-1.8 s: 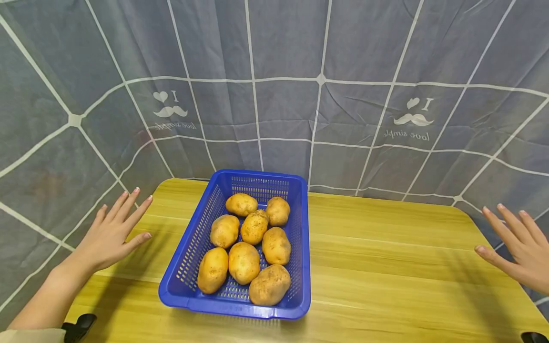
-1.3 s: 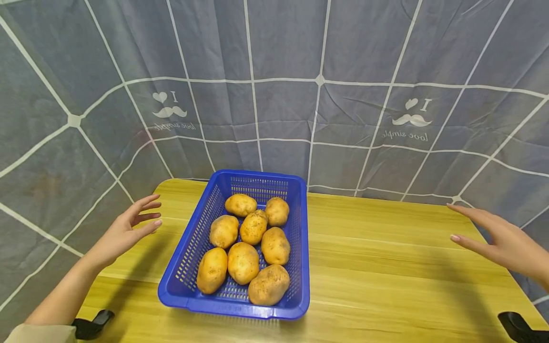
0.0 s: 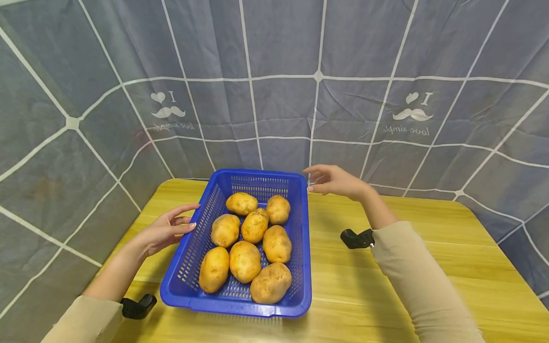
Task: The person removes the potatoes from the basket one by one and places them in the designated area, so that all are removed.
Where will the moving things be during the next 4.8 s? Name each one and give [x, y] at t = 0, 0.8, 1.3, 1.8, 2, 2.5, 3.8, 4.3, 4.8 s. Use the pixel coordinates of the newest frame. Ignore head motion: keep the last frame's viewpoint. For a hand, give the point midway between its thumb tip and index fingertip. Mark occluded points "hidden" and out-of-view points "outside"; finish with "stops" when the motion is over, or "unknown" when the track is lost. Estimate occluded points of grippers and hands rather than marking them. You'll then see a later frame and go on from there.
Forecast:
small round potato: [278, 210] [278, 210] [278, 210] [278, 210] [277, 210] [276, 209] [271, 196] [274, 188] [289, 185]
right hand: [304, 182] [271, 187] [265, 190] [266, 199] [266, 202] [264, 202] [262, 189] [267, 182] [282, 177]

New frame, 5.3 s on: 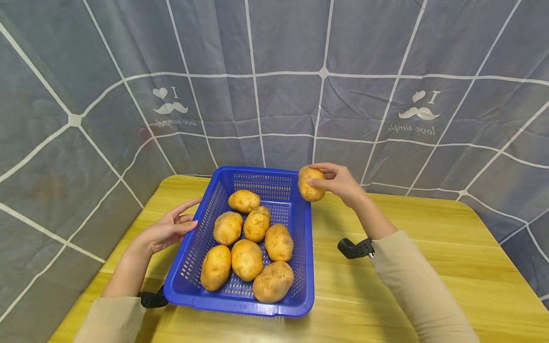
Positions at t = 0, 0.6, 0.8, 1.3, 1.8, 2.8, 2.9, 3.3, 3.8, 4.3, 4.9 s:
small round potato: [311, 184] [327, 195] [330, 198] [333, 206] [339, 208] [337, 201] stops
right hand: [307, 175] [323, 187] [327, 190] [331, 197] [337, 197] [335, 191] [335, 190] [335, 191] [338, 194] [336, 183] [297, 188]

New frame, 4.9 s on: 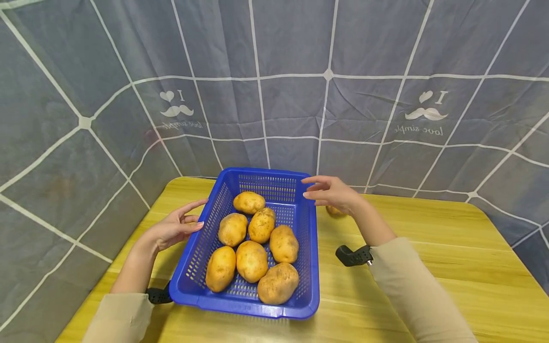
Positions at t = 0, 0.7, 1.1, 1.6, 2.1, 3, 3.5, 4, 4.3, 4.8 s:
oval yellow potato: [284, 244] [284, 244] [284, 244] [284, 244] [283, 245] [280, 242] [277, 238] [284, 229] [289, 226] [300, 222]
right hand: [302, 189] [276, 207] [272, 227] [274, 237] [273, 240] [271, 237] [270, 230] [278, 219] [285, 216] [298, 213]

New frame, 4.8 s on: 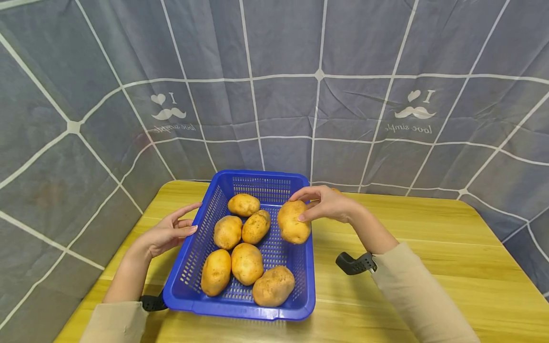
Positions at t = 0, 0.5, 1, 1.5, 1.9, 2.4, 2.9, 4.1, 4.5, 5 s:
oval yellow potato: [294, 222] [309, 219] [336, 219] [355, 220] [363, 224] [366, 228] [366, 220] [358, 204] stops
right hand: [292, 212] [308, 210] [335, 210] [357, 211] [365, 215] [368, 219] [367, 212] [360, 196] stops

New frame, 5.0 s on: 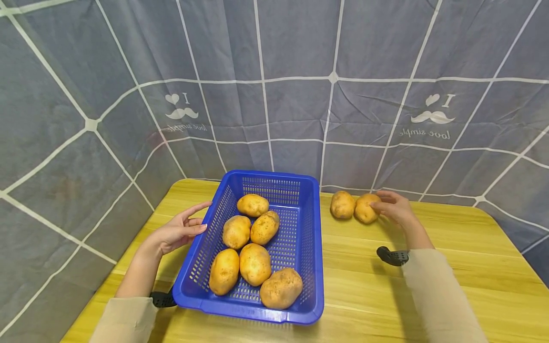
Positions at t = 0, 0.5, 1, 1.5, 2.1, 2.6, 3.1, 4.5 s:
right hand: [372, 198] [375, 195] [366, 194] [352, 195] [326, 201] [307, 201] [282, 204] [255, 220]

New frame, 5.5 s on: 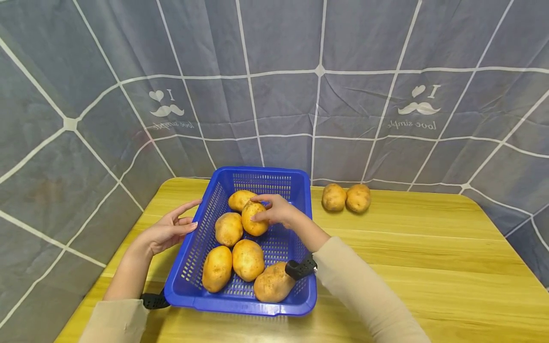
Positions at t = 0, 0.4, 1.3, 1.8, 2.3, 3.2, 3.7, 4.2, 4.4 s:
speckled yellow potato: [255, 218] [263, 207] [278, 197] [295, 192] [316, 189] [344, 190] [359, 194] [370, 197] [375, 198]
right hand: [248, 209] [258, 198] [276, 188] [294, 183] [318, 181] [345, 181] [361, 184] [374, 189] [379, 191]

